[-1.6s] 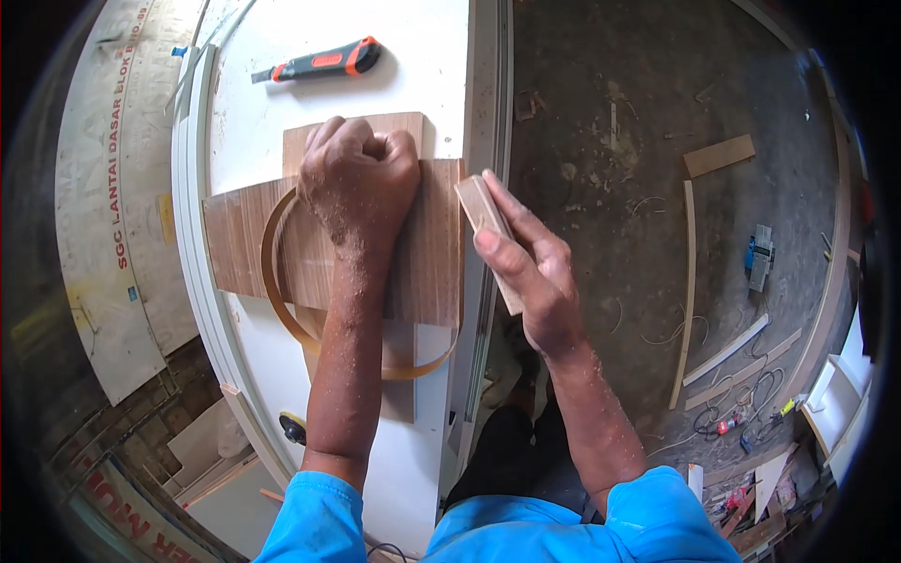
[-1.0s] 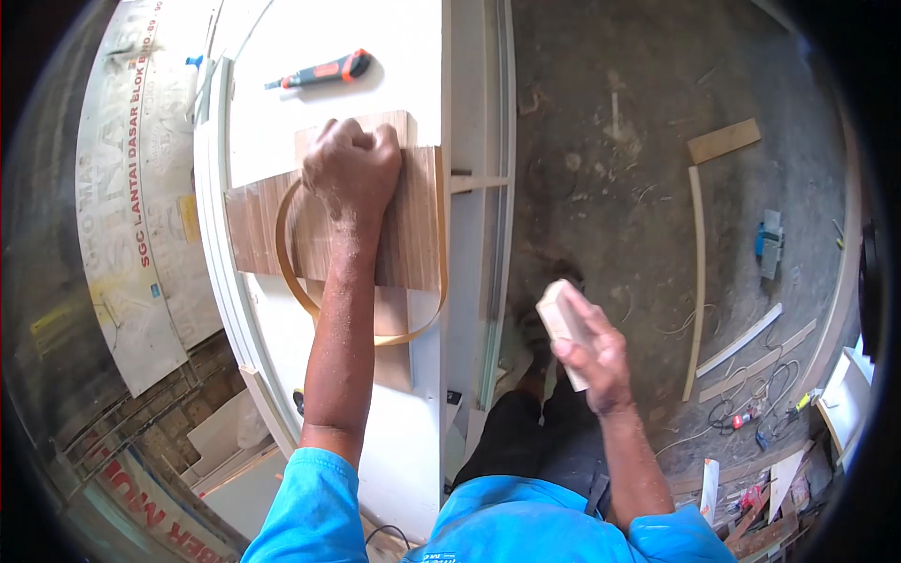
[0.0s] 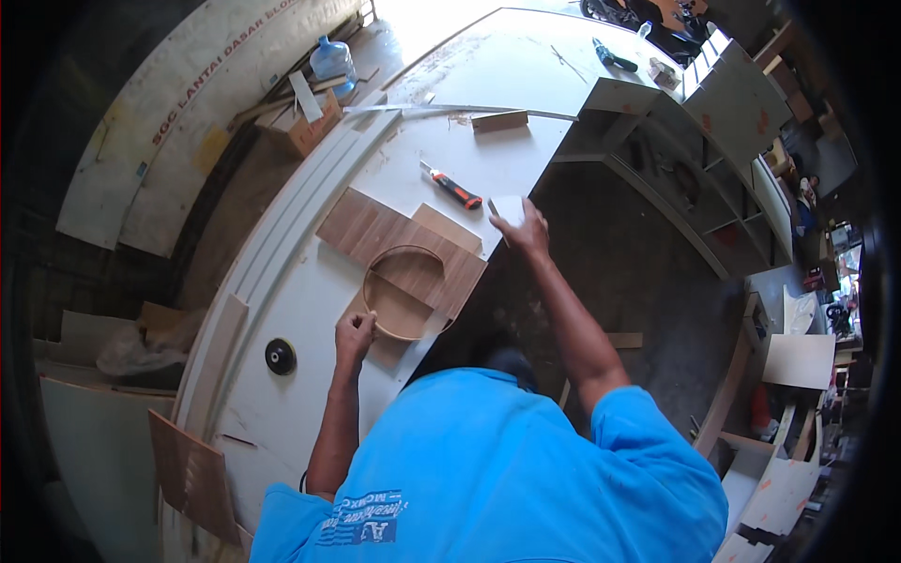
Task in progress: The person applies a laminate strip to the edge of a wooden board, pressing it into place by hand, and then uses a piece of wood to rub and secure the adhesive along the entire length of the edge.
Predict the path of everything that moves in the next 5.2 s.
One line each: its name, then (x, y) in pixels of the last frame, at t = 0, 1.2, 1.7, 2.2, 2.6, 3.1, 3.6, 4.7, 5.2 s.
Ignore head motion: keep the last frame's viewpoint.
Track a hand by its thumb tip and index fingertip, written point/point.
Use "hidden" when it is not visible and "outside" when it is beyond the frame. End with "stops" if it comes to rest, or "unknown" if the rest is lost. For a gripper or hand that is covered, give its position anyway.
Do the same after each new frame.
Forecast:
walnut laminated board: (398, 253) (393, 268) (389, 252) (289, 135) (310, 218) (350, 256) (364, 250) (382, 238) (394, 226)
curled edge banding strip: (398, 291) (398, 291) (364, 291) (383, 238) (406, 182) (431, 215) (436, 211) (425, 211) (414, 221)
small white-faced wood block: (507, 213) (473, 171) stops
orange and black utility knife: (453, 187) (453, 187) (453, 187) (453, 187) (453, 187) (440, 182) (498, 207) (427, 278) (430, 284)
left hand: (373, 313)/(372, 322) (407, 309)/(412, 326) (405, 298)/(408, 317) (289, 128)/(265, 151) (307, 222)/(288, 216) (349, 276)/(319, 257) (332, 271)/(296, 243) (385, 245)/(359, 233) (389, 254)/(365, 238)
right hand: (492, 222)/(524, 198) (493, 269)/(489, 271) (420, 237)/(420, 240) (387, 203)/(379, 171) (423, 227)/(418, 208) (453, 205)/(449, 185) (494, 206)/(483, 215) (435, 294)/(438, 284) (444, 300)/(442, 291)

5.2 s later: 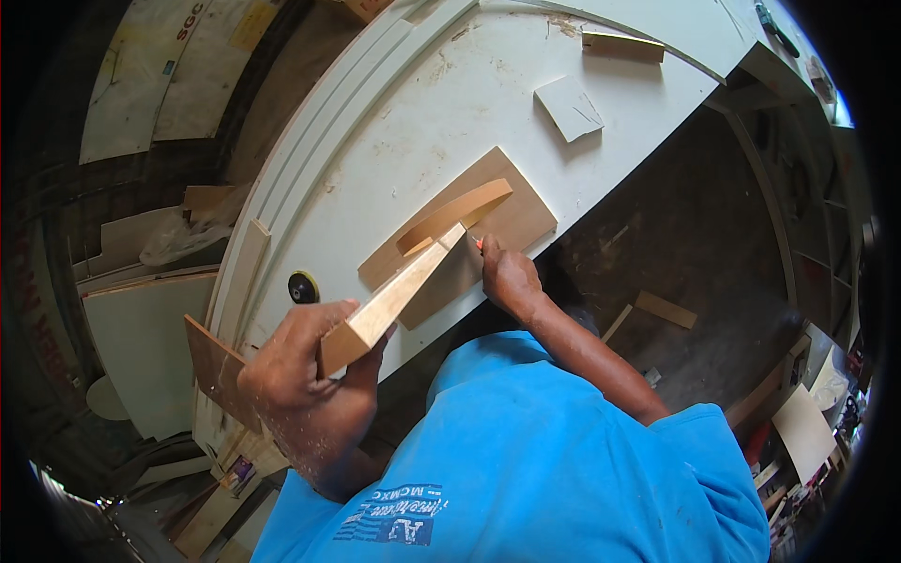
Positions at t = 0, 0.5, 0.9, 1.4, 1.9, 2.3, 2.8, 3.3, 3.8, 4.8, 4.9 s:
walnut laminated board: (394, 300) (393, 303) (392, 307) (394, 310) (399, 306) (418, 300) (448, 329) (420, 303) (432, 249) (426, 278) (426, 278)
curled edge banding strip: (456, 214) (466, 209) (464, 213) (460, 205) (488, 210) (586, 145) (584, 103) (590, 87) (580, 91) stops
orange and black utility knife: (480, 245) (490, 255) (485, 239) (480, 248) (498, 249) (572, 56) (577, 88) (525, 109) stops
wooden edge trimmer with blade: (622, 46) (622, 46) (622, 46) (622, 46) (622, 46) (622, 46) (622, 46) (622, 46) (617, 48) (530, 352) (533, 357)
left hand: (388, 325)/(350, 309) (383, 331)/(353, 313) (386, 333)/(354, 315) (389, 342)/(354, 329) (391, 345)/(359, 332) (407, 345)/(378, 338) (443, 403)/(439, 373) (433, 406)/(432, 368) (491, 329)/(495, 294) (515, 366)/(526, 343) (517, 366)/(528, 353)
right hand: (493, 265)/(494, 253) (504, 276)/(504, 265) (498, 258)/(498, 246) (496, 268)/(495, 256) (512, 265)/(512, 251) (561, 77)/(569, 74) (569, 99)/(583, 105) (565, 67)/(564, 59) (648, 69)/(644, 56) (583, 330)/(609, 291) (588, 341)/(612, 297)

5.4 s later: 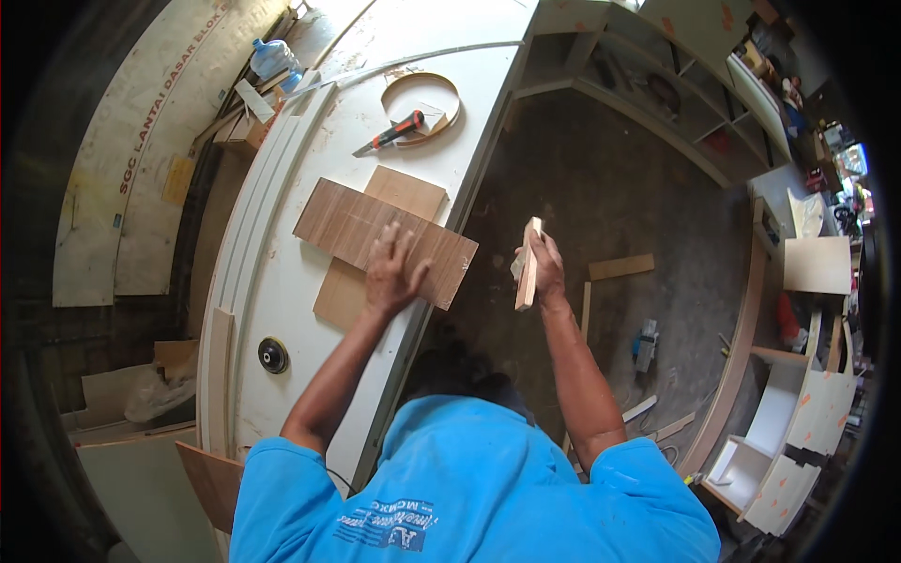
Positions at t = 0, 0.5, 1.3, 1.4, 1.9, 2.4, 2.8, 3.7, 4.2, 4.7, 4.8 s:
walnut laminated board: (383, 241) (384, 239) (384, 239) (384, 239) (384, 239) (384, 239) (384, 239) (375, 238) (360, 226) (354, 222) (372, 249)
wooden edge trimmer with blade: (528, 265) (483, 237) (495, 237) (496, 238) (486, 260) (474, 285) (464, 301) (552, 423) (580, 416) (557, 429) (554, 423)
left hand: (433, 267)/(413, 233) (432, 259)/(416, 211) (437, 273)/(428, 217) unknown
right hand: (533, 231)/(527, 228) (495, 211)/(502, 197) (502, 213)/(499, 208) (503, 214)/(501, 207) (493, 238)/(491, 230) (483, 263)/(480, 254) (475, 285)/(472, 274) (549, 408)/(548, 416) (576, 404)/(575, 410) (555, 412)/(557, 412) (551, 408)/(553, 407)

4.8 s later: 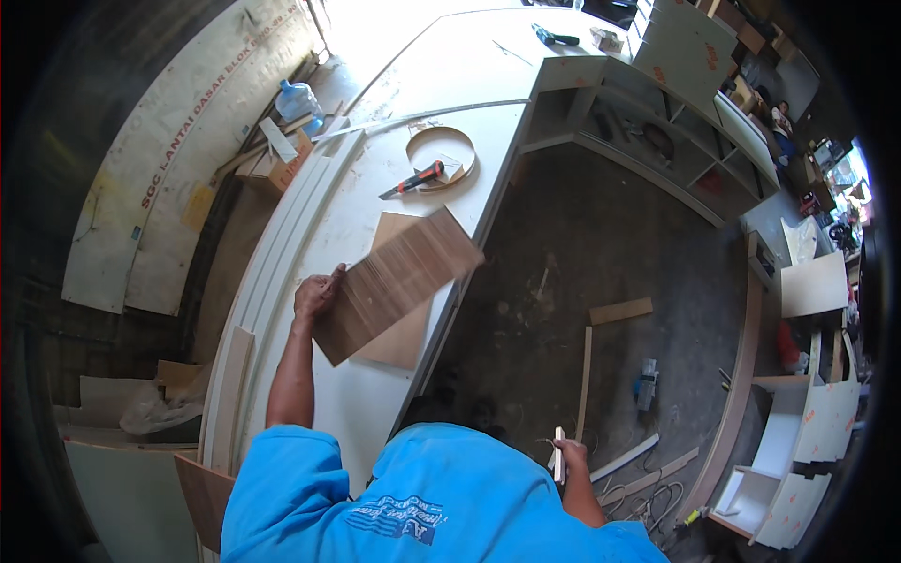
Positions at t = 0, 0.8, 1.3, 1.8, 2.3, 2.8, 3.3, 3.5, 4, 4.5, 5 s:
wooden edge trimmer with blade: (559, 456) (520, 305) (553, 359) (518, 299) (494, 280) (493, 284) (484, 308) (477, 325) (462, 360) (552, 449) (577, 376)
left hand: (339, 264)/(331, 294) (490, 272)/(482, 285) (527, 268)/(520, 245) (433, 297)/(417, 263) (436, 344)/(430, 276) unknown
right hand: (555, 441)/(558, 441) (523, 294)/(524, 280) (549, 339)/(549, 336) (523, 278)/(522, 265) (501, 257)/(498, 256) (505, 262)/(502, 261) (498, 287)/(494, 283) (491, 306)/(489, 299) (471, 353)/(474, 342) (558, 432)/(554, 439) (574, 359)/(573, 367)

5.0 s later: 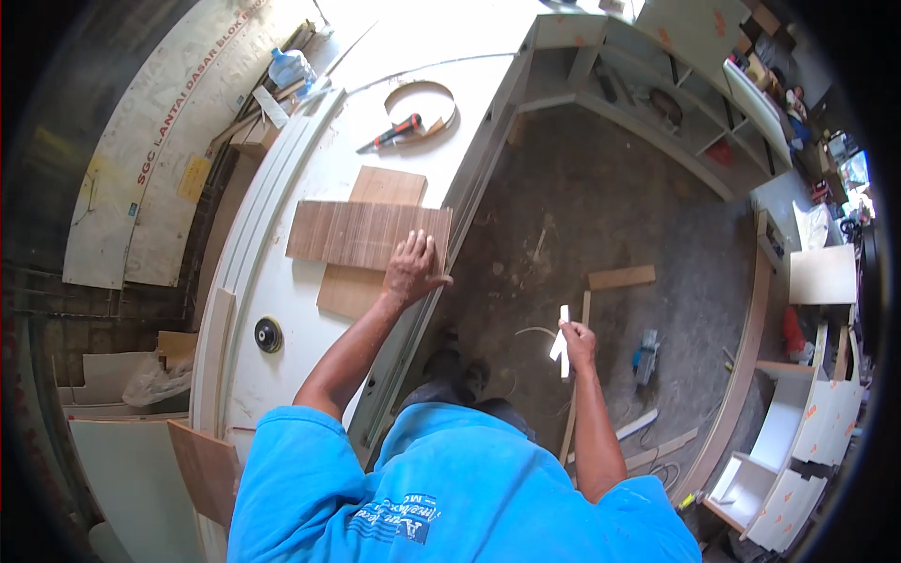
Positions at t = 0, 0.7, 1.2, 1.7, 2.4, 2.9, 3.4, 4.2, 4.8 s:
walnut laminated board: (367, 235) (367, 235) (367, 235) (367, 235) (366, 229) (307, 309) (269, 362) (226, 373) (251, 350)
wooden edge trimmer with blade: (563, 341) (554, 224) (477, 101) (446, 69) stops
left hand: (449, 284)/(430, 235) (448, 292)/(431, 251) (442, 265)/(422, 269) (445, 256)/(445, 268) (431, 254)/(447, 268) (273, 302)/(284, 291) (238, 382)/(252, 367) (217, 373)/(220, 390) (254, 352)/(239, 349)
right hand: (562, 322)/(561, 330) (549, 202)/(549, 219) (476, 88)/(479, 99) (429, 162)/(431, 169) (428, 203)/(421, 206) (379, 260)/(387, 279) (331, 339)/(334, 364) (301, 343)/(310, 340) (327, 314)/(342, 314)

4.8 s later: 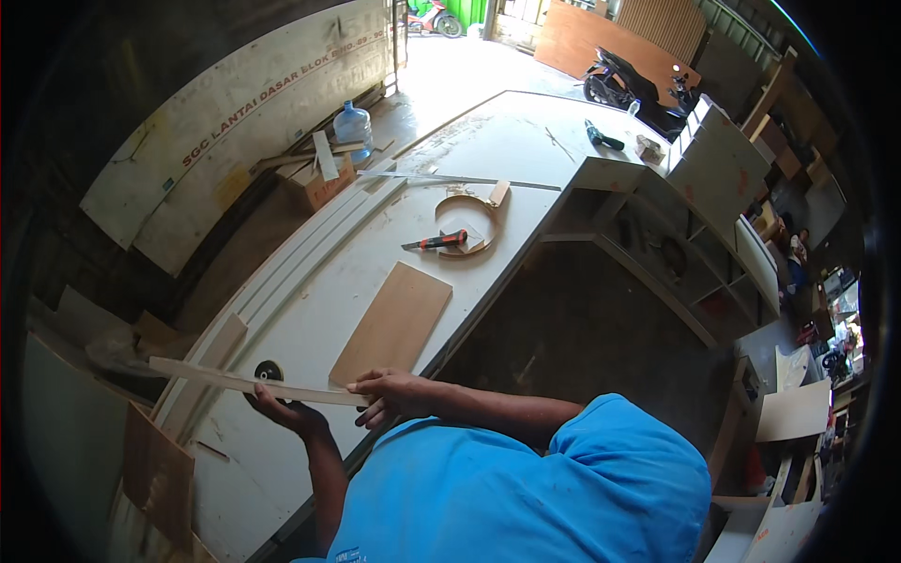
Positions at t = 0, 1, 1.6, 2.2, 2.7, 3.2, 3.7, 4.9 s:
walnut laminated board: (260, 386) (386, 355) stops
left hand: (270, 390)/(250, 380) (384, 403)/(402, 408) (402, 550)/(415, 551) outside outside outside unknown
right hand: (353, 385)/(358, 388) (461, 256)/(453, 248) (326, 459)/(327, 455) (238, 551)/(240, 543) (235, 556)/(238, 549) (194, 562)/(193, 551) outside/(159, 560) outside

